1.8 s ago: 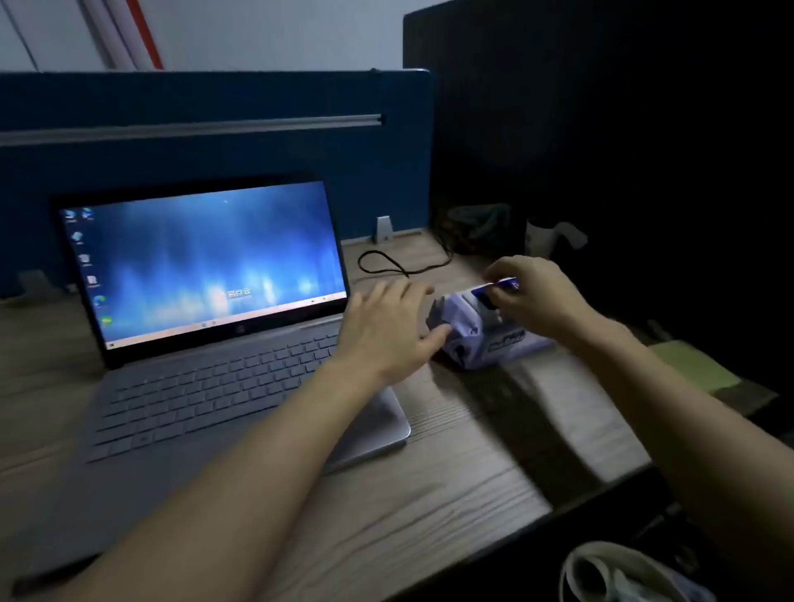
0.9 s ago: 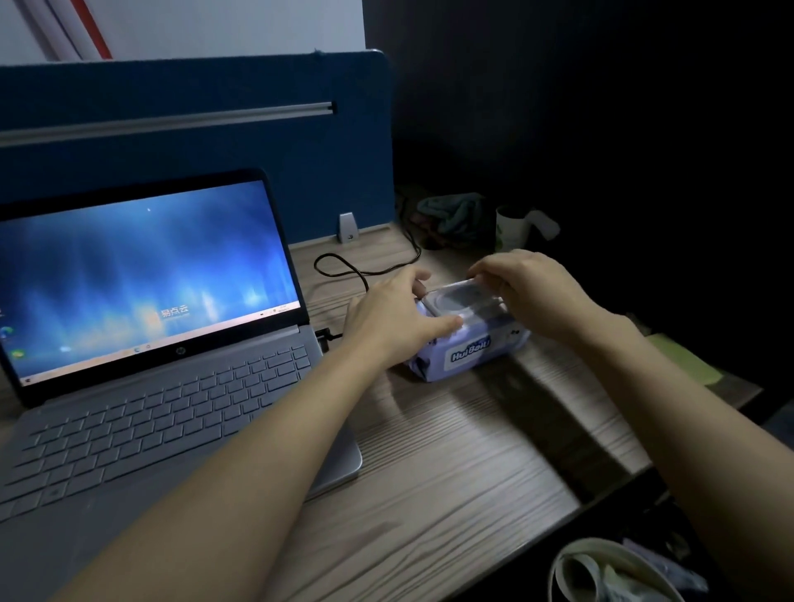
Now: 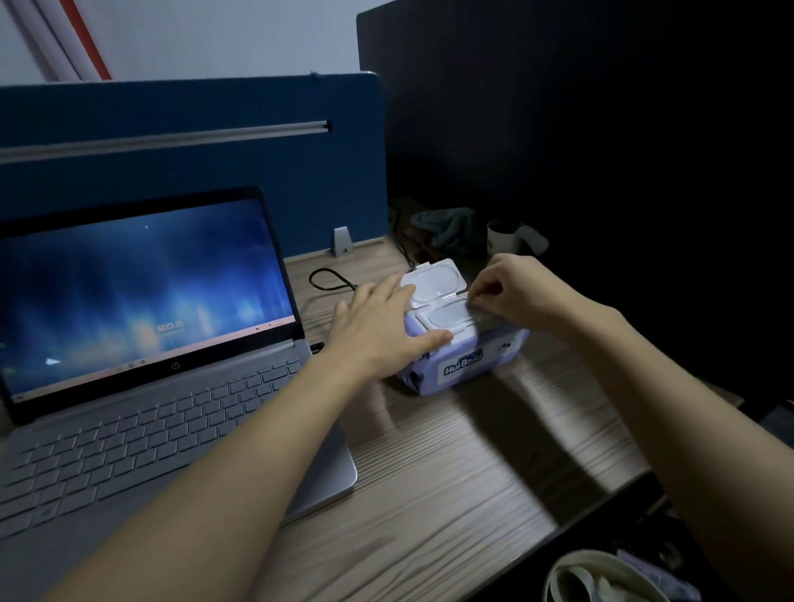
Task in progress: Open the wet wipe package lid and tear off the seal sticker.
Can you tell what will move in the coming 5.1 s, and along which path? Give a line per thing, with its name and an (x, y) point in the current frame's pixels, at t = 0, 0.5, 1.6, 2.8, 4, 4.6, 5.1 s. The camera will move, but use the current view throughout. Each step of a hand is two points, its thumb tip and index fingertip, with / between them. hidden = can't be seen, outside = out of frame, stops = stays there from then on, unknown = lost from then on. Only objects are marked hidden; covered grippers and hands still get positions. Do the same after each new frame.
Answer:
left hand: (449, 331)/(413, 282) (449, 331)/(413, 284) (455, 333)/(434, 283) (455, 334)/(427, 304) (450, 333)/(426, 298) (456, 337)/(427, 300) (461, 313)/(466, 299)
right hand: (473, 297)/(469, 296) (471, 308)/(476, 311) (470, 313)/(487, 310) (461, 302)/(477, 311) (467, 302)/(473, 294) (470, 312)/(483, 311) (494, 297)/(486, 304)

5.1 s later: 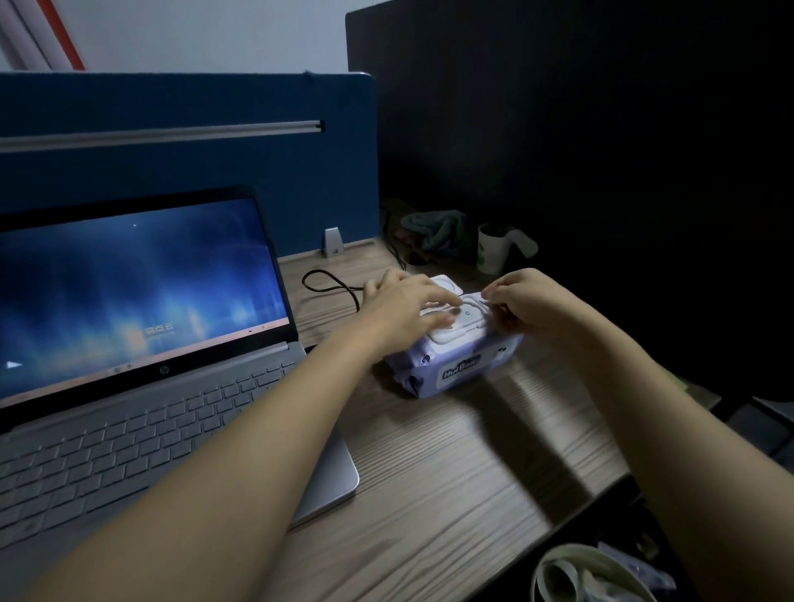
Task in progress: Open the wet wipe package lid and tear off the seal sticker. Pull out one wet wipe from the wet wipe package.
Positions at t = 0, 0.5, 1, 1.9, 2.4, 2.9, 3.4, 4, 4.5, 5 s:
purple wet wipe package with white flip lid: (453, 344) (451, 348) (450, 350) (448, 354) (445, 352) (445, 355) (446, 351) (438, 352) (434, 330) (435, 332)
left hand: (458, 316)/(462, 302) (476, 316)/(471, 312) (460, 310)/(465, 308) (458, 312)/(468, 312) (470, 323)/(472, 316) (451, 310)/(458, 312) (454, 320)/(459, 315) (388, 316)/(411, 318) (367, 295)/(380, 289) (402, 328)/(409, 324)
right hand: (488, 300)/(481, 307) (497, 300)/(482, 306) (476, 305)/(483, 305) (487, 303)/(479, 300) (487, 302)/(479, 305) (485, 298)/(480, 301) (485, 283)/(480, 298) (456, 306)/(472, 305) (465, 300)/(483, 301) (461, 296)/(474, 294)

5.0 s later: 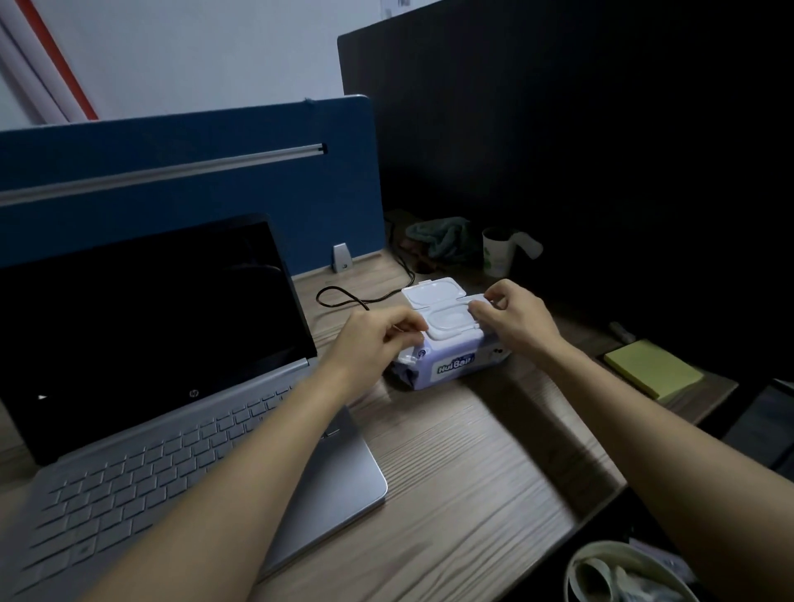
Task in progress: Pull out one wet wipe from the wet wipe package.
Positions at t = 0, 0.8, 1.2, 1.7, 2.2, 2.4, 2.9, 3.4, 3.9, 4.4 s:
purple wet wipe package with white flip lid: (449, 339) (449, 343) (448, 342) (449, 342) (450, 339) (451, 331) (463, 345) (460, 345) (467, 345) (467, 341)
white wet wipe: hidden hidden hidden hidden hidden hidden hidden (458, 316) (462, 249) (451, 244)
left hand: (417, 338)/(424, 333) (420, 329)/(426, 317) (412, 324)/(417, 315) (410, 323)/(414, 314) (404, 322)/(409, 313) (403, 317)/(406, 309) (443, 347)/(424, 315) (449, 344)/(431, 313) (451, 349)/(430, 315) (419, 264)/(405, 259)
right hand: (471, 302)/(484, 299) (449, 316)/(449, 314) (446, 316)/(454, 314) (453, 320)/(452, 318) (457, 303)/(460, 304) (455, 296)/(457, 295) (462, 310)/(463, 310) (456, 307)/(457, 309) (484, 213)/(482, 227) (461, 193)/(457, 208)

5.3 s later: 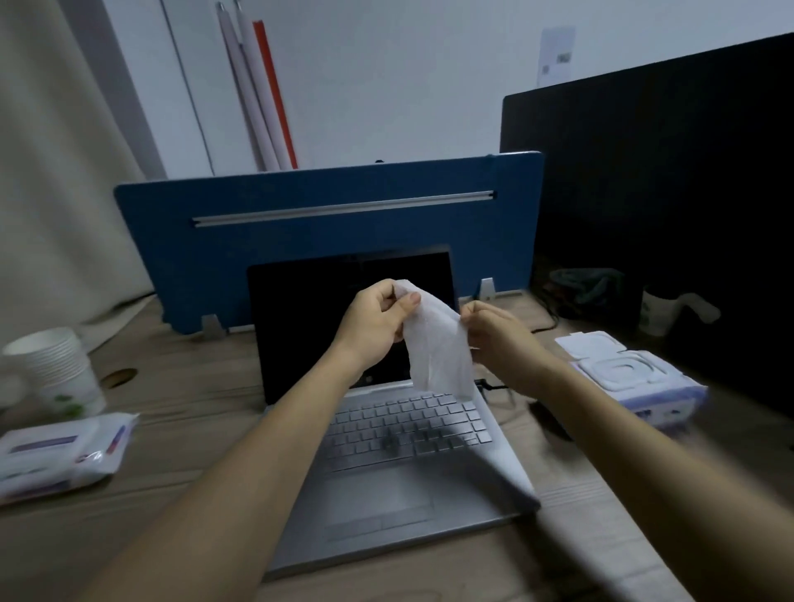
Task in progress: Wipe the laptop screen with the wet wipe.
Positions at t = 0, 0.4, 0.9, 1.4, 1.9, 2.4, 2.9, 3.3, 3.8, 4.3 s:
white wet wipe: (437, 340) (368, 346) (350, 328) (329, 308) (325, 315) (293, 303) (316, 303) (347, 295) (365, 301) (377, 303)
left hand: (414, 292)/(416, 304) (348, 299)/(351, 307) (324, 289)/(323, 297) (310, 291)/(296, 285) (297, 299)/(262, 269) (247, 271)/(252, 264) (252, 279)/(250, 267) (385, 473)/(351, 371) (371, 455)/(348, 380) (347, 424)/(323, 368)
right hand: (463, 325)/(465, 326) (392, 326)/(393, 331) (356, 304)/(361, 300) (345, 295)/(346, 281) (350, 333)/(333, 300) (295, 335)/(296, 288) (317, 325)/(323, 282) (353, 312)/(355, 272) (368, 319)/(372, 278) (376, 324)/(383, 284)

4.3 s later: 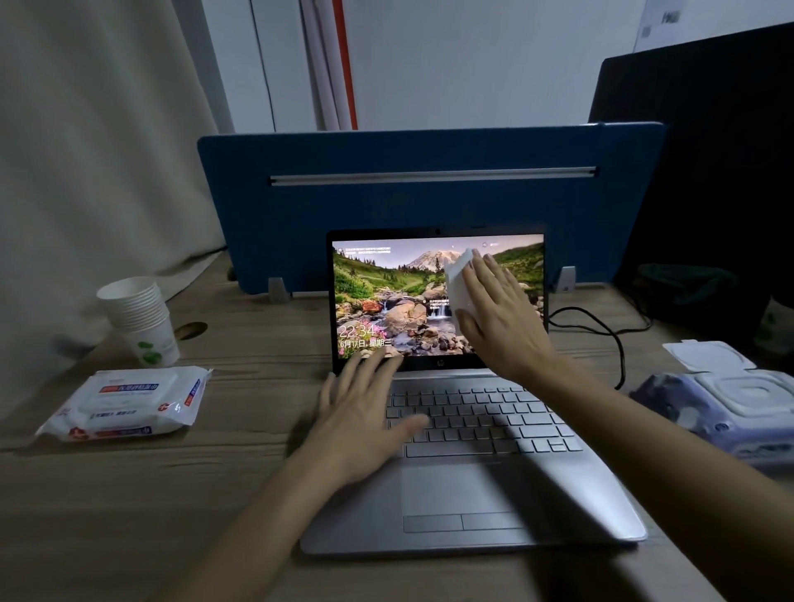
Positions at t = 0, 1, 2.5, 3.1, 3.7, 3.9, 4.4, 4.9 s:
white wet wipe: (460, 284) (382, 303) (343, 334) (355, 354) (376, 327) (383, 259) (392, 260) (398, 276)
left hand: (425, 411)/(399, 347) (328, 298)/(327, 281) (304, 279)/(330, 289) (311, 285)/(329, 298) (317, 281)/(327, 287) (321, 263)/(328, 268) (335, 258)/(330, 256) (343, 275)/(325, 259)
right hand: (459, 307)/(469, 263) (389, 331)/(386, 291) (361, 358)/(347, 322) (369, 370)/(351, 341) (391, 345)/(373, 319) (387, 287)/(384, 251) (401, 286)/(399, 248) (410, 302)/(401, 264)

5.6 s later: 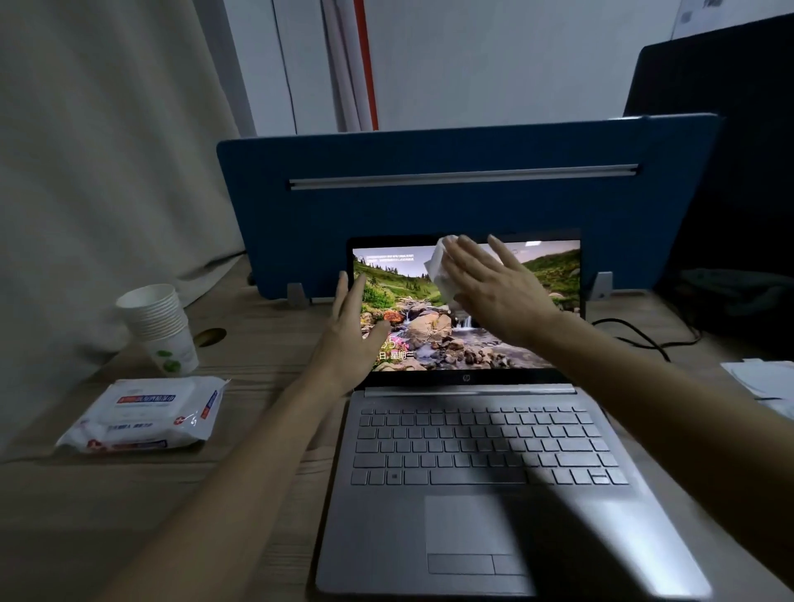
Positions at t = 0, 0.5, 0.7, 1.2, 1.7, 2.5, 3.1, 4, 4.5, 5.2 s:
white wet wipe: (443, 271) (449, 282) (420, 291) (424, 320) (443, 351) (482, 386) (500, 385) (457, 382) (465, 377) (494, 359)
left hand: (389, 319)/(363, 271) (391, 319)/(366, 269) (389, 316)/(364, 266) (388, 321)/(365, 270) (392, 327)/(369, 276) (397, 329)/(375, 277) (405, 352)/(401, 291) (437, 331)/(415, 247) (434, 318)/(409, 240) (437, 371)/(406, 296)
right hand: (454, 297)/(446, 253) (471, 313)/(455, 267) (435, 326)/(423, 279) (446, 354)/(426, 309) (466, 374)/(440, 351) (490, 389)/(477, 378) (505, 387)/(497, 385) (461, 380)/(458, 368) (470, 379)/(465, 364) (482, 358)/(493, 351)

